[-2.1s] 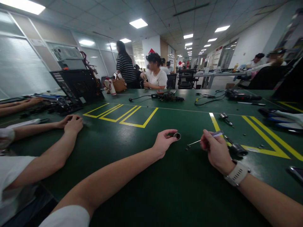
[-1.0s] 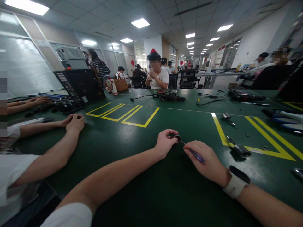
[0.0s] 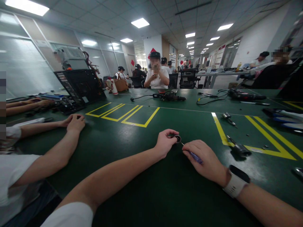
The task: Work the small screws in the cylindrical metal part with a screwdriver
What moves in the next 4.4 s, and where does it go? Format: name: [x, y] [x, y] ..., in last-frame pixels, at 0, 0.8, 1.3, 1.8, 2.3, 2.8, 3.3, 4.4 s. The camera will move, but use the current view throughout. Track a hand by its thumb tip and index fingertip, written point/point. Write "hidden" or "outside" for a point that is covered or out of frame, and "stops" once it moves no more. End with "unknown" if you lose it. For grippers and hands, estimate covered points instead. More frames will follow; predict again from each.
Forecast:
purple-handled screwdriver: [191, 153] [191, 152] [192, 152] [192, 152] [194, 152] [194, 151] [209, 140] [206, 139]
right hand: [186, 153]/[182, 153] [186, 152]/[181, 151] [187, 153]/[181, 150] [187, 152]/[180, 148] [188, 152]/[181, 148] [188, 151]/[182, 147] [201, 137]/[199, 145] [200, 135]/[197, 142]

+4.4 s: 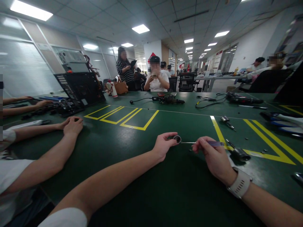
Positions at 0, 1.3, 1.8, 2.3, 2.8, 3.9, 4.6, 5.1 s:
cylindrical metal part: [177, 139] [176, 139] [176, 139] [176, 139] [179, 138] [187, 146] [184, 142] [181, 141]
left hand: [177, 141]/[178, 133] [177, 142]/[176, 134] [176, 141]/[176, 134] [177, 142]/[176, 134] [179, 141]/[178, 133] [187, 149]/[187, 140] [184, 146]/[182, 136] [182, 144]/[180, 135]
right hand: [199, 139]/[196, 146] [203, 135]/[204, 145] [202, 135]/[203, 144] [199, 138]/[200, 149] [198, 137]/[199, 147] [194, 141]/[198, 154] [194, 140]/[198, 152] [199, 145]/[197, 153]

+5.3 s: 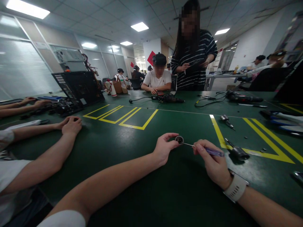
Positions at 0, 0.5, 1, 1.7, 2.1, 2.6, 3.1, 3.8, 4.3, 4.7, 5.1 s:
purple-handled screwdriver: [204, 149] [199, 149] [198, 149] [197, 150] [198, 151] [198, 153] [197, 151] [199, 147] [198, 149] [195, 153] [195, 153]
right hand: [198, 146]/[195, 154] [193, 147]/[190, 153] [191, 147]/[190, 154] [190, 148]/[189, 154] [191, 149]/[190, 156] [190, 150]/[189, 158] [190, 148]/[190, 155] [192, 145]/[190, 151] [190, 147]/[188, 152] [188, 151]/[185, 156] [187, 151]/[185, 156]

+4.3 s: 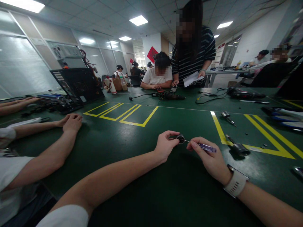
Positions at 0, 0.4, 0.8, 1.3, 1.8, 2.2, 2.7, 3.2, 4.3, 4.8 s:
cylindrical metal part: [181, 139] [181, 140] [181, 139] [179, 137] [178, 136] [178, 136] [178, 137] [177, 138] [182, 170] [182, 171]
purple-handled screwdriver: [199, 145] [196, 149] [195, 149] [192, 149] [198, 139] [197, 142] [197, 141] [200, 142] [220, 177] [221, 175]
left hand: [180, 141]/[180, 134] [181, 140]/[181, 135] [181, 140]/[181, 135] [179, 139]/[179, 132] [179, 138]/[178, 131] [179, 138]/[177, 131] [179, 140]/[177, 131] [178, 140]/[178, 132] [189, 184]/[188, 164] [188, 184]/[188, 166]
right hand: [191, 143]/[188, 148] [188, 147]/[186, 152] [188, 147]/[185, 152] [186, 148]/[181, 148] [193, 137]/[190, 137] [189, 142]/[186, 142] [190, 139]/[187, 141] [193, 139]/[190, 142] [201, 174]/[198, 181] [204, 174]/[201, 181]

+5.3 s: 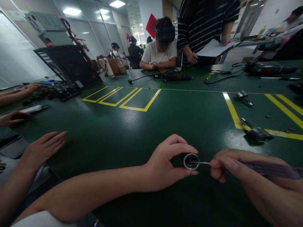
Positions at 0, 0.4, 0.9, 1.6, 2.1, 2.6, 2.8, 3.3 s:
cylindrical metal part: [191, 161] [191, 160] [191, 153] [191, 157] [190, 158] [191, 155] [190, 156] [191, 153]
purple-handled screwdriver: [244, 166] [242, 165] [238, 180] [223, 197] [220, 185] [220, 194] [218, 189] [222, 196]
left hand: [198, 176]/[199, 155] [196, 172]/[199, 153] [192, 165]/[199, 146] [186, 158]/[202, 152] [184, 156]/[201, 150] [186, 155]/[201, 146] [185, 155]/[201, 146] [185, 154]/[197, 143]
right hand: [223, 164]/[215, 173] [219, 163]/[213, 170] [216, 175]/[205, 171] [211, 185]/[196, 178] [212, 181]/[201, 179] [216, 186]/[206, 192] [210, 185]/[197, 180] [222, 185]/[203, 191]

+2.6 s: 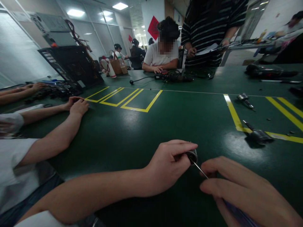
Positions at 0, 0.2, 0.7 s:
right hand: [217, 187]/[206, 193] [210, 186]/[197, 181] [222, 186]/[203, 191]

